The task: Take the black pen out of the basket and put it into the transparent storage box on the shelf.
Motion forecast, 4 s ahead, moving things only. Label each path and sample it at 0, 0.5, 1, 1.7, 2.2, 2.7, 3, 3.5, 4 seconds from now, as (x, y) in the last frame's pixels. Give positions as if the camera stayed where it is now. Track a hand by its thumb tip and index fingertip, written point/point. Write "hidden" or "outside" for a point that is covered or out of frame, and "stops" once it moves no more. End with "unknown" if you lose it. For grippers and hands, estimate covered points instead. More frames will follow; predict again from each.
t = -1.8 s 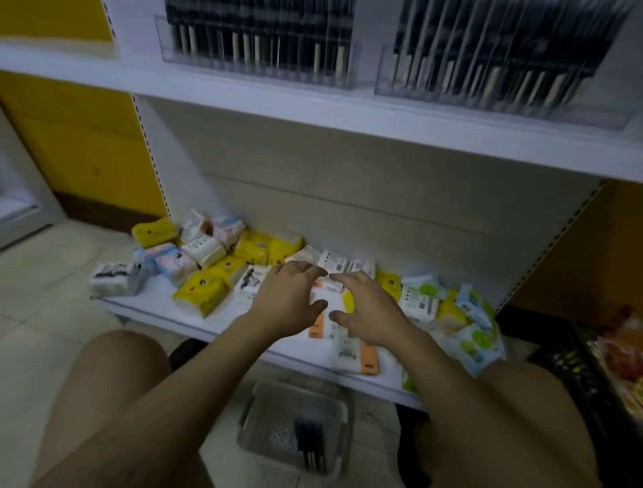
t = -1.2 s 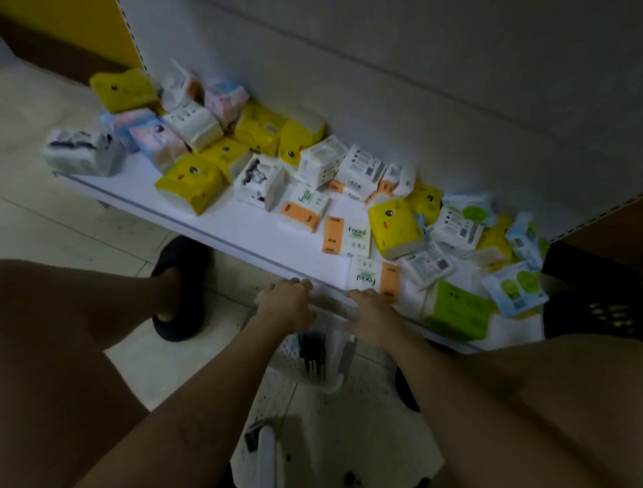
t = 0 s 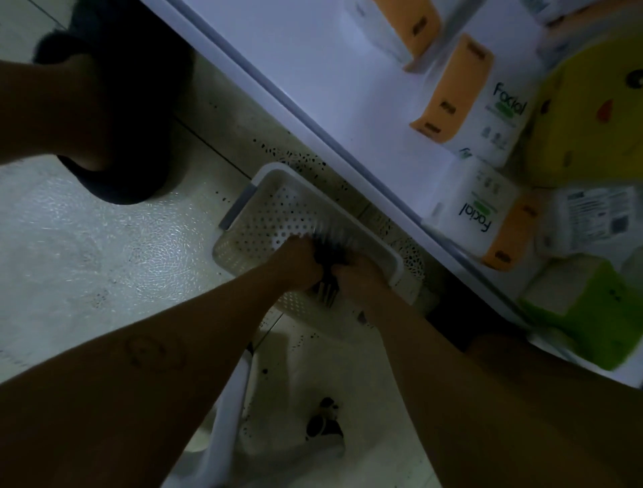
black pen: hidden hidden hidden (368, 231) (369, 244) hidden hidden hidden hidden
black pen: hidden hidden (345, 299) (399, 274) (587, 317) hidden hidden hidden hidden
left hand: (317, 261)/(313, 265) (329, 255)/(319, 247) (301, 239)/(305, 230) (398, 232)/(380, 235) unknown
right hand: (336, 269)/(331, 267) (324, 278)/(328, 263) (342, 271)/(340, 266) (387, 257)/(385, 271) (592, 341)/outside unknown

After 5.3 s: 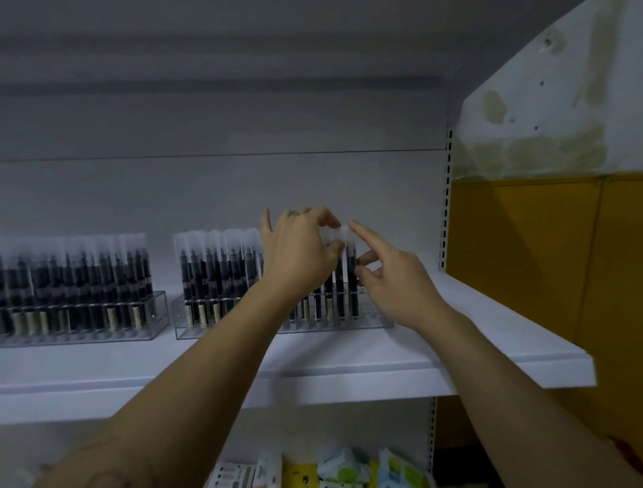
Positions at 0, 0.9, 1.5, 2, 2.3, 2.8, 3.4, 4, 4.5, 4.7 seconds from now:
left hand: (343, 231)/(336, 219) (196, 434)/(191, 402) outside outside outside outside outside outside outside outside
right hand: (356, 264)/(350, 215) (203, 444)/(202, 391) outside outside outside outside outside outside outside outside

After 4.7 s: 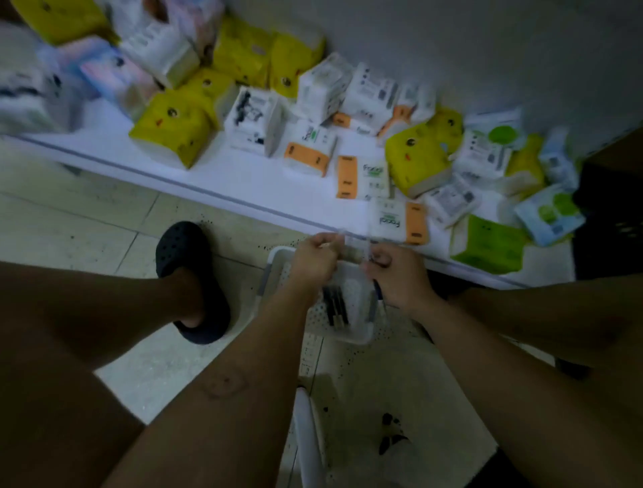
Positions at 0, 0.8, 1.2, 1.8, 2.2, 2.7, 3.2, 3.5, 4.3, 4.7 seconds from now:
black pen: (330, 258) (537, 196) outside hidden hidden hidden hidden hidden hidden hidden
black pen: (377, 286) (584, 208) hidden hidden hidden hidden hidden hidden hidden hidden
left hand: (345, 234)/(346, 245) outside unknown
right hand: (363, 263)/(367, 267) (642, 154)/outside unknown

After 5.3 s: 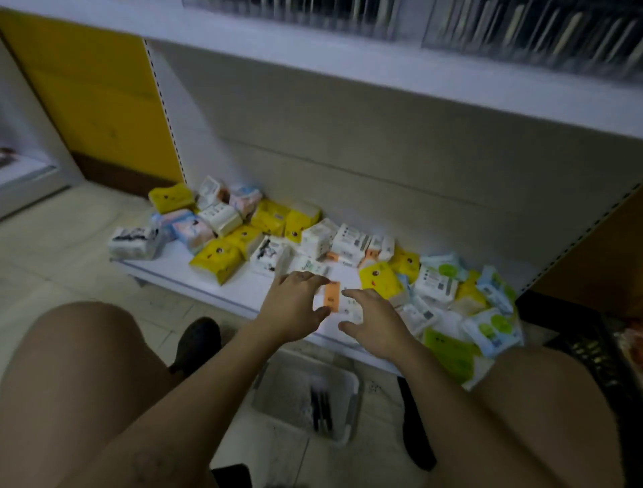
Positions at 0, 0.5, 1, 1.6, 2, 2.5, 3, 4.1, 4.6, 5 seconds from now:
black pen: hidden hidden hidden hidden hidden hidden (298, 429) (310, 366) (344, 318) (436, 232)
black pen: hidden hidden hidden hidden hidden hidden (325, 426) (336, 381) (367, 326) (471, 239)
left hand: (333, 306)/(330, 274) (298, 364)/(293, 337) (315, 402)/(311, 396) (320, 417)/(315, 410) (307, 410)/(303, 413) (313, 408)/(298, 394) (301, 396)/(299, 383) (312, 343)/(314, 345) (354, 285)/(360, 264) (464, 200)/(490, 168)
right hand: (338, 320)/(343, 287) (321, 367)/(326, 343) (324, 377)/(319, 382) (322, 402)/(318, 405) (309, 408)/(312, 409) (314, 408)/(313, 413) (310, 411)/(320, 417) (327, 357)/(329, 341) (367, 296)/(373, 272) (477, 204)/(502, 173)

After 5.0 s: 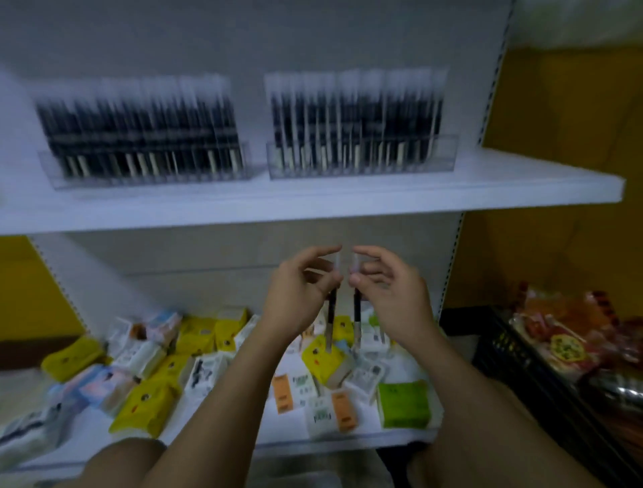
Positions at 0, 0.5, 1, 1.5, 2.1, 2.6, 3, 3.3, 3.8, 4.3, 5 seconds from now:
black pen: (332, 304) (433, 135) (464, 52) (447, 82) (436, 117) hidden hidden hidden hidden hidden hidden
black pen: (357, 302) (457, 128) (493, 54) (467, 79) (449, 112) hidden hidden hidden hidden hidden hidden
left hand: (340, 274)/(345, 249) (452, 93)/(455, 60) (480, 9)/outside (464, 37)/(465, 18) (449, 75)/(446, 55) (422, 84)/(418, 49) (320, 194)/(313, 160) (286, 302)/(278, 272) (279, 438)/(266, 413) outside/(270, 484) outside
right hand: (350, 274)/(353, 250) (457, 95)/(471, 56) (495, 23)/outside (470, 49)/(482, 19) (460, 87)/(459, 51) (430, 106)/(436, 47) (332, 198)/(335, 139) (292, 320)/(293, 277) (294, 438)/(293, 397) (303, 475)/(304, 471) outside

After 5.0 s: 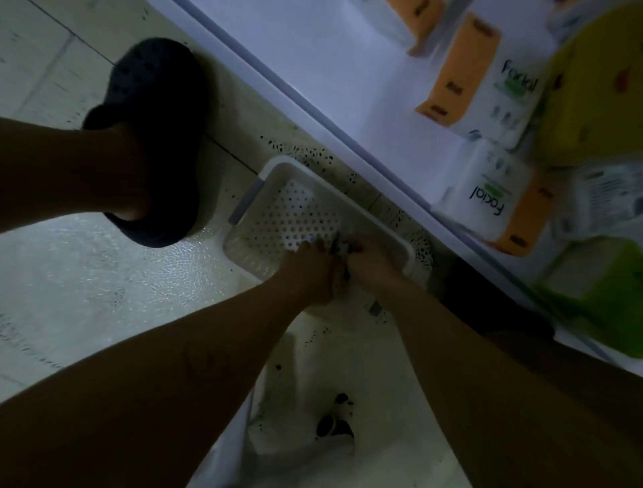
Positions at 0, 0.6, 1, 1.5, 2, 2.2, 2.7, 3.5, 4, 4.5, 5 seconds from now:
black pen: (333, 252) (306, 237) (304, 234) (309, 243) (319, 215) (324, 222) (451, 153) hidden hidden hidden hidden
black pen: (344, 264) (341, 258) (348, 275) (322, 254) (330, 249) (356, 273) (573, 400) hidden hidden hidden hidden
left hand: (334, 280)/(337, 250) (315, 241)/(314, 239) (313, 234)/(308, 207) (327, 249)/(324, 237) (347, 211)/(350, 226) (343, 200)/(352, 226) unknown
right hand: (348, 256)/(336, 243) (330, 260)/(344, 245) (347, 250)/(352, 257) (324, 250)/(322, 245) (349, 215)/(351, 210) (371, 216)/(375, 217) outside unknown

